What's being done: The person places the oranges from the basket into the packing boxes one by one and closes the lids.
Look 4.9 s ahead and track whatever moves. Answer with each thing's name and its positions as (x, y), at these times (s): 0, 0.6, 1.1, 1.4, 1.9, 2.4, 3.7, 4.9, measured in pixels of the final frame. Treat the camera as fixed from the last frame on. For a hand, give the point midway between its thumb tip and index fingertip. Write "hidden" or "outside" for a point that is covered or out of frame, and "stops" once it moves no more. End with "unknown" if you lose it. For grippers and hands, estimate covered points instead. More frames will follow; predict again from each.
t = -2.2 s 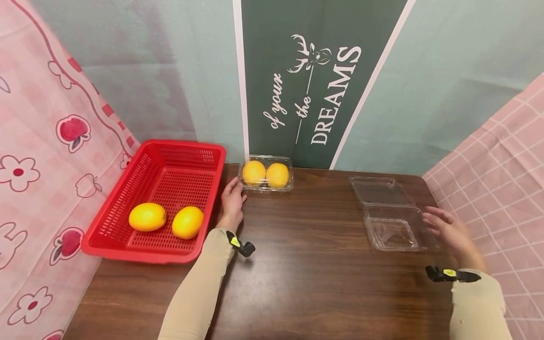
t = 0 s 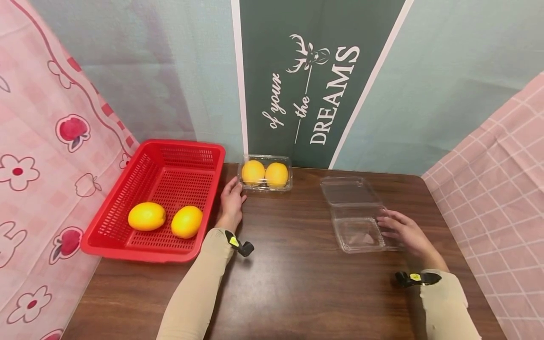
clear plastic clamshell box: (357, 215) (343, 217) (334, 215) (330, 214) stops
right hand: (390, 217) (376, 218) (366, 217) (362, 217) (363, 220) (366, 225) (361, 225) (362, 223)

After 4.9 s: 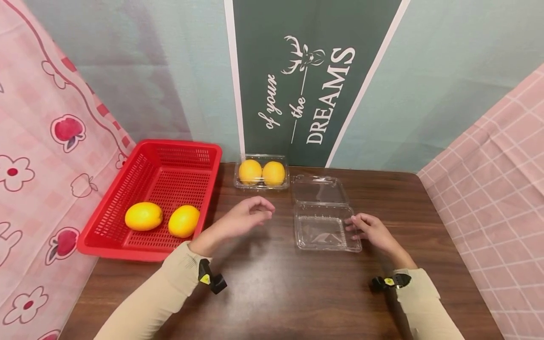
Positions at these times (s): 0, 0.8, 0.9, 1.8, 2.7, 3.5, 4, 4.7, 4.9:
left hand: (278, 215) (272, 222) (269, 219) (225, 201) (188, 210) (190, 221) (193, 226) stops

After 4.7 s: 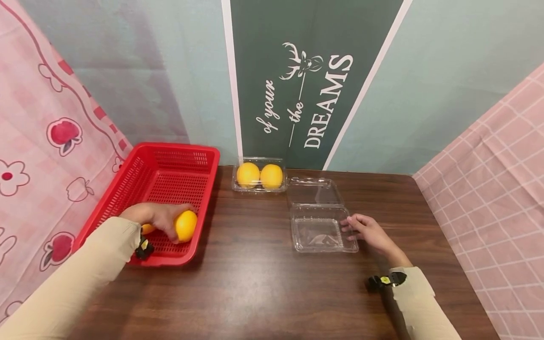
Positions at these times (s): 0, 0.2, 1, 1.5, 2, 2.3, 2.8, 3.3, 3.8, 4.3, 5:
orange: (184, 226) (185, 226) (187, 222) (185, 225) (185, 223) (183, 220) (180, 216) (172, 212) (176, 207) (188, 193) (206, 195)
left hand: (190, 232) (189, 233) (192, 224) (191, 226) (191, 226) (188, 224) (185, 218) (180, 209) (185, 203) (198, 197) (215, 199)

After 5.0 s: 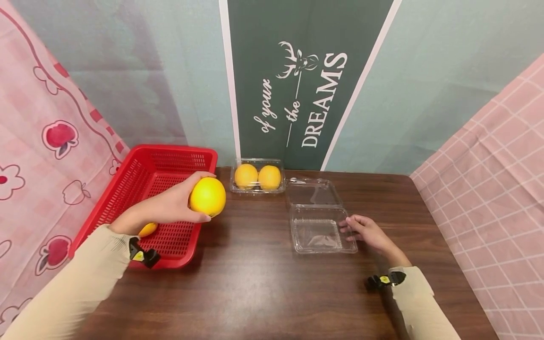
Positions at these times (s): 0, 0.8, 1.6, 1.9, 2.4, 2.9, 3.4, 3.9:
orange: (207, 197) (222, 200) (241, 205) (247, 208) (265, 216) (284, 220) (293, 219) (304, 219)
left hand: (215, 201) (230, 203) (249, 207) (256, 209) (274, 217) (293, 222) (303, 221) (313, 221)

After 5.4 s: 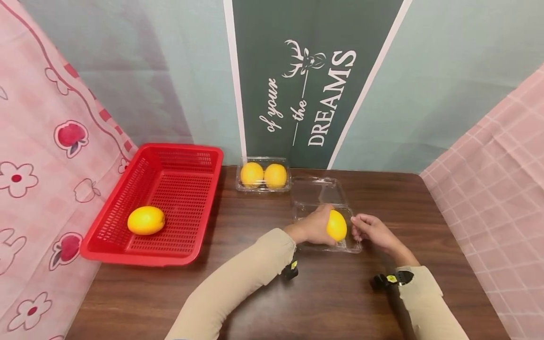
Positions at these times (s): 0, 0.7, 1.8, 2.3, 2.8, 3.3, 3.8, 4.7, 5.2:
left hand: (341, 228) (347, 230) (343, 229) (345, 223) (352, 223) (352, 218) (349, 215) (321, 221) (308, 227)

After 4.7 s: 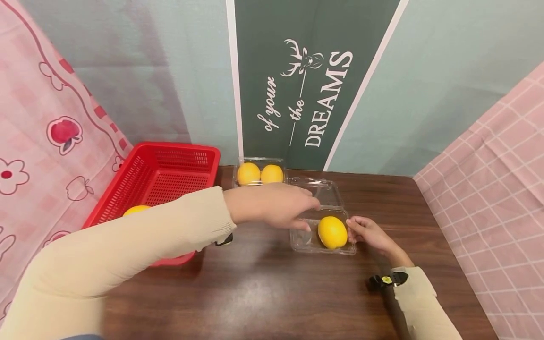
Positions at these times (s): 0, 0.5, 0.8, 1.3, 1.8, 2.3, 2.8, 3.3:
left hand: (320, 222) (307, 227) (296, 225) (278, 216) (261, 210) (242, 203) (210, 191) (175, 187)

